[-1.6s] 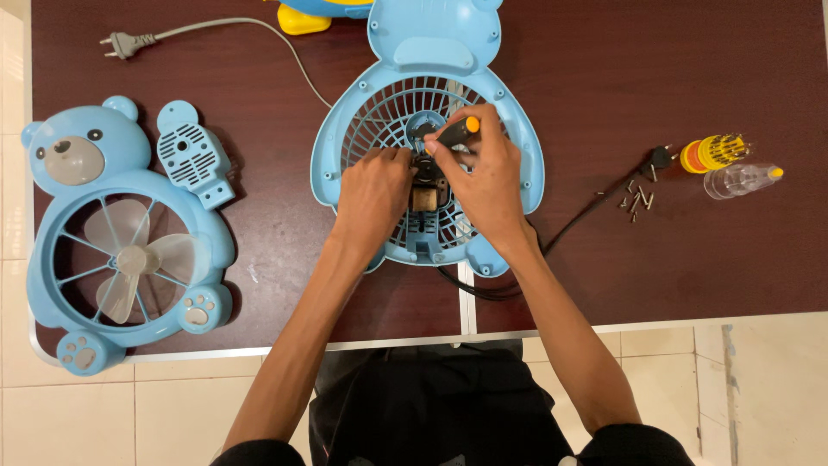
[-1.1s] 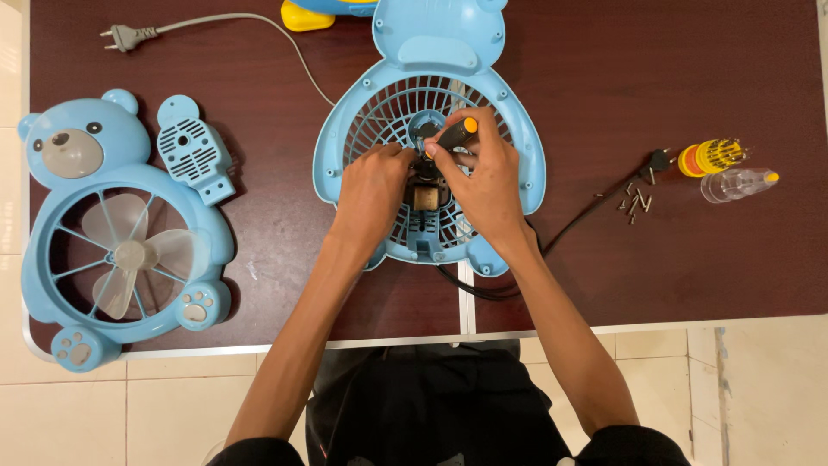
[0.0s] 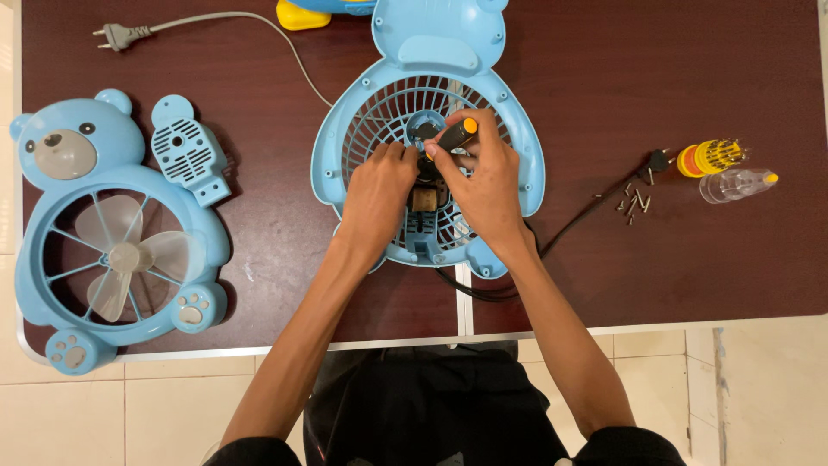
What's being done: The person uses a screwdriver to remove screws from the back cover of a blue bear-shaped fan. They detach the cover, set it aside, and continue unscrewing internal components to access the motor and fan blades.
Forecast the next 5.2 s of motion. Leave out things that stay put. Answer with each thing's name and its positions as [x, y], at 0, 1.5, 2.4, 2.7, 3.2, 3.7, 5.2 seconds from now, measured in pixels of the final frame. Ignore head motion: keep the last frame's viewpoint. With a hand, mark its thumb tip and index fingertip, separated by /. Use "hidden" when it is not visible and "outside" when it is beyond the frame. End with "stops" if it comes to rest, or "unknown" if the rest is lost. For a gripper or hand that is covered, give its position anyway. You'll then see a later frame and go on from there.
black and orange screwdriver: [454, 135] [455, 139] [454, 141] [455, 141] [467, 139] [555, 140] [682, 204]
small metal screw: hidden hidden hidden hidden hidden [496, 150] [660, 195]
left hand: [400, 176]/[407, 161] [417, 175]/[408, 161] [412, 181]/[412, 160] [401, 173]/[409, 169] [414, 173]/[409, 159] [489, 152]/[490, 145] [637, 199]/[648, 188]
right hand: [430, 146]/[448, 121] [430, 149]/[447, 124] [431, 150]/[448, 124] [431, 152]/[449, 125] [441, 150]/[460, 124] [531, 139]/[540, 115] [671, 207]/[682, 199]

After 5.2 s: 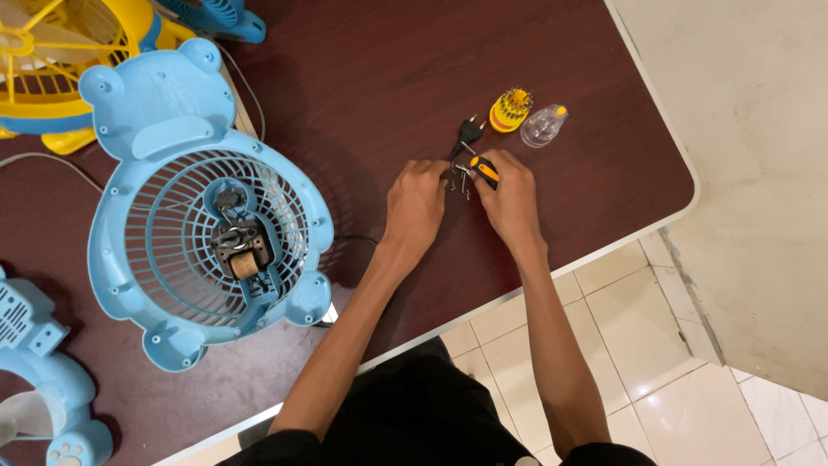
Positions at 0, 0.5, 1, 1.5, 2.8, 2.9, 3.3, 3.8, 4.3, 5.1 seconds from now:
black and orange screwdriver: [483, 168] [426, 166] [234, 206] [225, 231] [224, 225] [237, 223] [238, 233] [111, 303] [10, 383] [41, 370]
black motor bracket: [237, 238] [237, 238] [237, 238] [231, 237] [192, 231] [208, 226] [208, 237] [80, 319] [1, 399] [44, 385]
left hand: [442, 180]/[448, 167] [386, 198]/[386, 180] [197, 253]/[182, 219] [227, 254]/[216, 238] [198, 247]/[172, 220] [211, 243]/[189, 218] [213, 253]/[192, 226] [93, 331]/[51, 317] [22, 403]/outside [67, 383]/[31, 386]
right hand: [476, 174]/[479, 164] [402, 163]/[402, 145] [216, 223]/[218, 201] [232, 250]/[204, 226] [206, 243]/[187, 218] [219, 240]/[199, 212] [220, 250]/[207, 224] [103, 325]/[81, 305] [35, 366]/[7, 374] [60, 353]/[38, 361]

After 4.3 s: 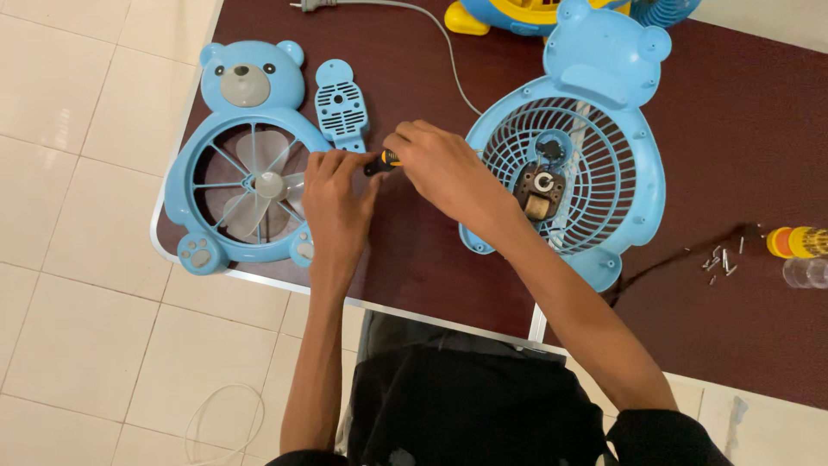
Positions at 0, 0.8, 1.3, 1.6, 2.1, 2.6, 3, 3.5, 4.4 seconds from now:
black and orange screwdriver: [391, 159] [369, 160] [416, 130] [559, 134] [573, 174] [579, 176] [618, 165] [610, 178] [653, 206]
metal motor rotor with shaft: [543, 183] [543, 183] [543, 183] [543, 183] [543, 183] [542, 179] [539, 170] [541, 171] [581, 190]
left hand: [379, 178]/[373, 156] [367, 181]/[352, 165] [386, 155]/[382, 133] [499, 153]/[505, 130] [545, 185]/[553, 166] [538, 186]/[550, 166] [562, 188]/[565, 148] [567, 189]/[567, 151] [618, 211]/[623, 171]
right hand: [411, 161]/[397, 152] [390, 159]/[373, 152] [417, 138]/[407, 117] [541, 140]/[548, 120] [551, 181]/[565, 170] [559, 179]/[572, 168] [581, 161]/[585, 157] [574, 178]/[577, 163] [617, 195]/[624, 184]

